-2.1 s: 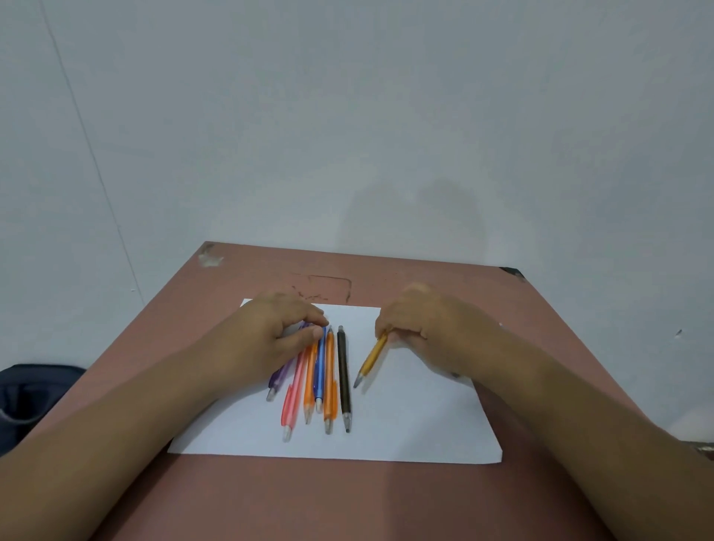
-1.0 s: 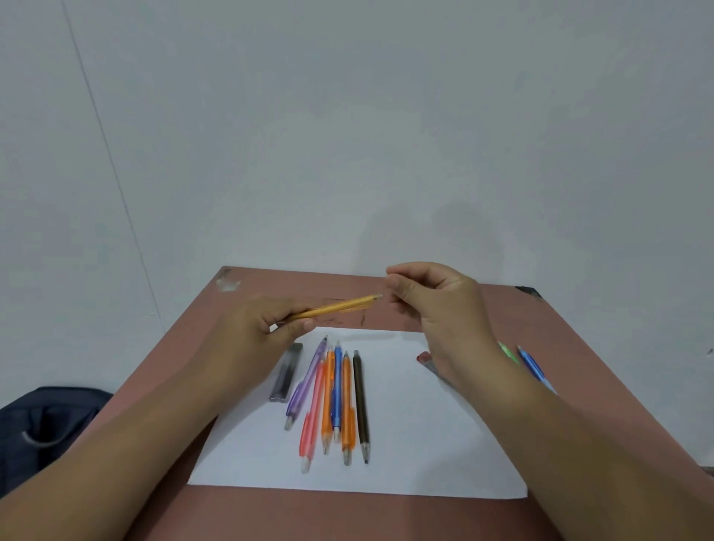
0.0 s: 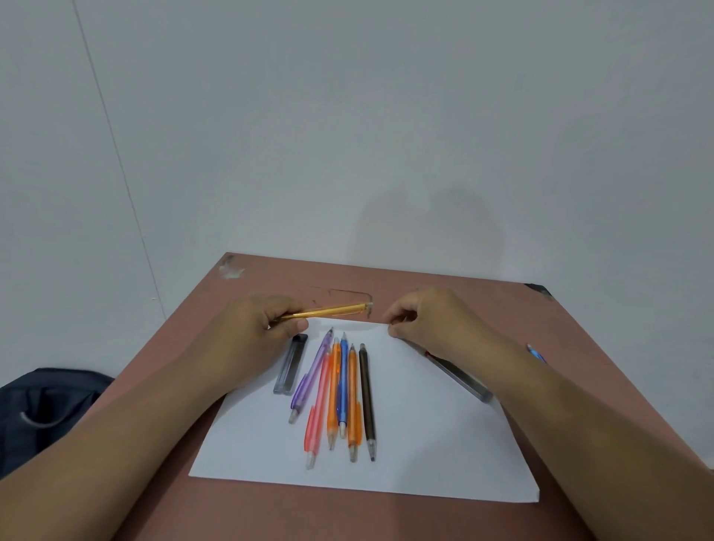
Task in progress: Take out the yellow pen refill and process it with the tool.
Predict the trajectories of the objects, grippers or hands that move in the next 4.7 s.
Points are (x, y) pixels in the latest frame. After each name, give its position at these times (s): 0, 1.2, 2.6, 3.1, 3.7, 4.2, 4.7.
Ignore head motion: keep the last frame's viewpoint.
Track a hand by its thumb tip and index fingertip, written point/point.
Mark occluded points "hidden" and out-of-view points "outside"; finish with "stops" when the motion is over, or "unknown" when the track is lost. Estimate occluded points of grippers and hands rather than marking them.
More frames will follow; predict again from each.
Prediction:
yellow mechanical pencil: (320, 313) (325, 316) (374, 311) hidden hidden (402, 312) (402, 312)
lead case with black cap: (290, 364) (290, 364) (290, 364) (289, 364) (362, 310) (410, 290) (403, 270)
left hand: (306, 318)/(313, 320) (314, 321)/(321, 325) (265, 306)/(283, 308) (254, 298)/(269, 297) (348, 309)/(349, 318) (381, 303)/(391, 310) (386, 295)/(393, 290)
right hand: (393, 326)/(383, 321) (399, 327)/(399, 327) (358, 312)/(342, 302) (300, 339)/(277, 334) (384, 311)/(378, 297) (430, 282)/(440, 272) (421, 282)/(421, 260)

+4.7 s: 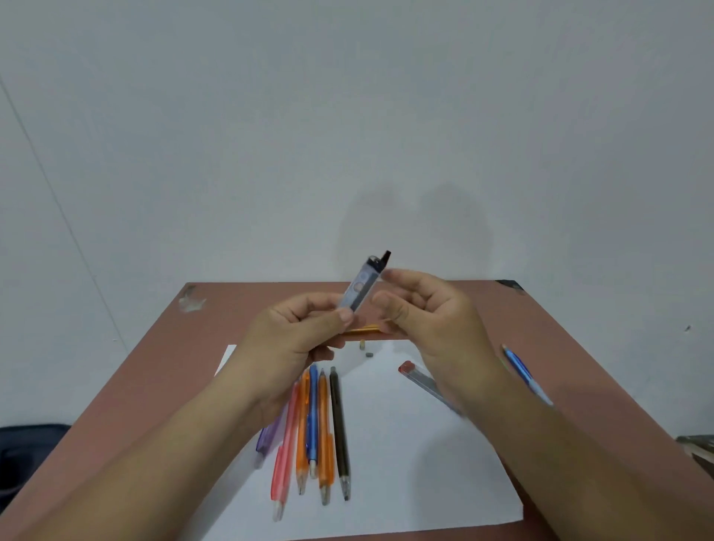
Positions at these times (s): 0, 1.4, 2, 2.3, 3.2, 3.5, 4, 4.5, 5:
lead case with black cap: (359, 288) (376, 324) (374, 322) (374, 322) (377, 325) (379, 315) stops
left hand: (346, 316)/(354, 308) (351, 338)/(361, 340) (346, 335)/(360, 340) (346, 331)/(360, 339) (344, 326)/(361, 340) (344, 325)/(361, 341) stops
right hand: (379, 299)/(380, 275) (395, 324)/(366, 310) (392, 316)/(368, 296) (392, 312)/(369, 293) (393, 313)/(372, 298) (396, 313)/(374, 270) (395, 312)/(372, 279) (397, 314)/(374, 280) (395, 313)/(373, 287)

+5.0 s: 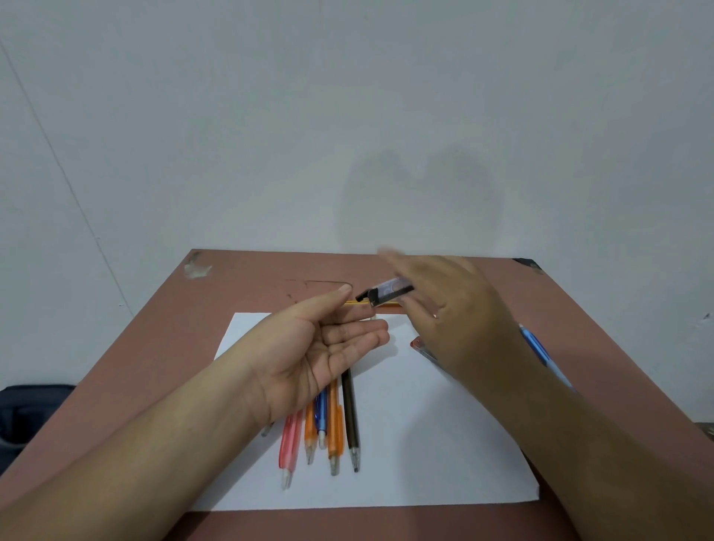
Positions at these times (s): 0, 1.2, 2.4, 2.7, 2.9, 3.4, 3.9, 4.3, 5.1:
lead case with black cap: (396, 288) (398, 287) (396, 293) (396, 293) (396, 293) (396, 295) (397, 294) (399, 293) (410, 294)
left hand: (354, 292)/(375, 319) (353, 293)/(377, 319) (355, 294)/(362, 293) (353, 292)/(361, 300) (354, 292)/(362, 302) (352, 293)/(359, 294) (350, 290)/(361, 299) (339, 284)/(350, 298) (270, 260)/(289, 271)
right hand: (411, 285)/(388, 258) (410, 293)/(405, 219) (401, 303)/(387, 262) (401, 300)/(387, 264) (401, 302)/(387, 265) (398, 304)/(384, 266) (399, 305)/(386, 264) (399, 305)/(387, 261) (398, 303)/(395, 251)

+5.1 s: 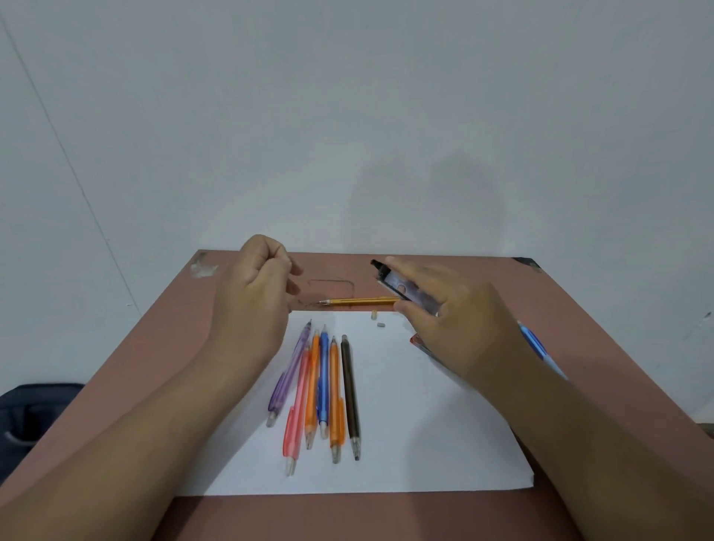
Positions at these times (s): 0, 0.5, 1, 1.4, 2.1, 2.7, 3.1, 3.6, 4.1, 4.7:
yellow mechanical pencil: (361, 301) (361, 301) (361, 301) (361, 301) (361, 301) (361, 301) (366, 296) (358, 280) stops
lead case with black cap: (409, 291) (397, 298) (396, 303) (388, 336) (421, 379) stops
thin pencil lead: hidden hidden hidden (313, 273) (370, 272) (417, 271) (424, 267) (409, 264) (403, 267) (405, 268)
left hand: (274, 258)/(293, 268) (266, 254)/(287, 269) (275, 259)/(292, 272) (285, 256)/(294, 269) (359, 291)/(362, 300) (352, 297)/(356, 297) (350, 288)/(356, 283) (332, 278)/(346, 280) (343, 286)/(355, 282) (341, 284)/(355, 279)
right hand: (398, 299)/(394, 249) (382, 309)/(395, 243) (378, 312)/(386, 253) (375, 343)/(355, 299) (381, 307)/(377, 293) (424, 280)/(415, 281) (431, 275)/(424, 276) (430, 262)/(425, 259) (428, 268)/(424, 260) (424, 266)/(422, 259)

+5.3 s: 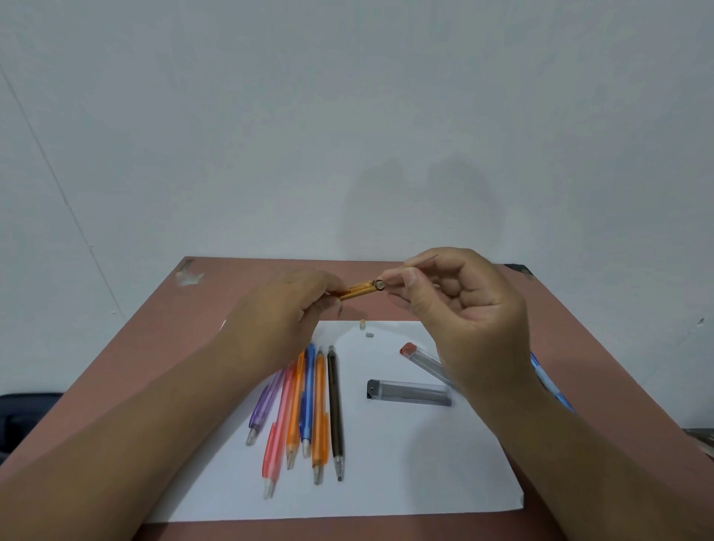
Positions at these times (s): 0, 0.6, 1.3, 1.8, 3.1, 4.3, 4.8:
yellow mechanical pencil: (350, 292) (341, 282) (334, 280) (333, 289) (332, 297) (325, 295) (333, 294)
small clear pencil cap: (363, 325) (363, 325) (363, 325) (363, 325) (363, 325) (375, 287) (380, 282)
tiny gray pencil eraser: (369, 335) (369, 335) (367, 334) (382, 279) (376, 297) (368, 288) hidden
left hand: (330, 294)/(343, 290) (325, 292)/(337, 288) (331, 294)/(334, 281) (328, 298)/(332, 283) (321, 302)/(331, 286) (316, 299)/(322, 288) (321, 302)/(331, 290)
right hand: (410, 277)/(410, 268) (394, 293)/(389, 266) (374, 322)/(374, 335) (399, 280)/(393, 282) (387, 294)/(379, 296) (384, 284)/(375, 281) (387, 280)/(382, 276)

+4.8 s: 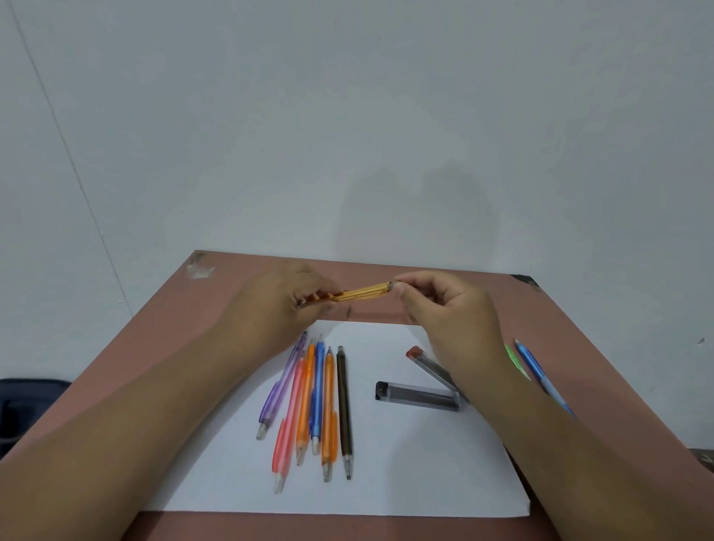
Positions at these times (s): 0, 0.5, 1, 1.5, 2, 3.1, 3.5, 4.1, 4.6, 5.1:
yellow mechanical pencil: (347, 294) (445, 291) (485, 300) (486, 303) (488, 304) (490, 303) (490, 301) (490, 303) (482, 306) (471, 296)
small clear pencil cap: (394, 286) (462, 275) (538, 264) (543, 267) (545, 270) (547, 268) (548, 270) (548, 275) (538, 277) (525, 264)
left hand: (333, 302)/(343, 291) (366, 270)/(390, 309) (391, 275)/(441, 351) (399, 280)/(440, 348) (397, 284)/(443, 343) (398, 280)/(445, 343) (401, 295)/(442, 342) (409, 328)/(433, 331) (421, 340)/(436, 339) (412, 334)/(426, 336)
right hand: (400, 284)/(396, 280) (490, 240)/(467, 251) (532, 258)/(524, 283) (534, 261)/(528, 286) (537, 265)/(531, 289) (539, 264)/(532, 289) (540, 264)/(531, 287) (540, 271)/(533, 289) (531, 273)/(526, 291) (522, 253)/(504, 274)

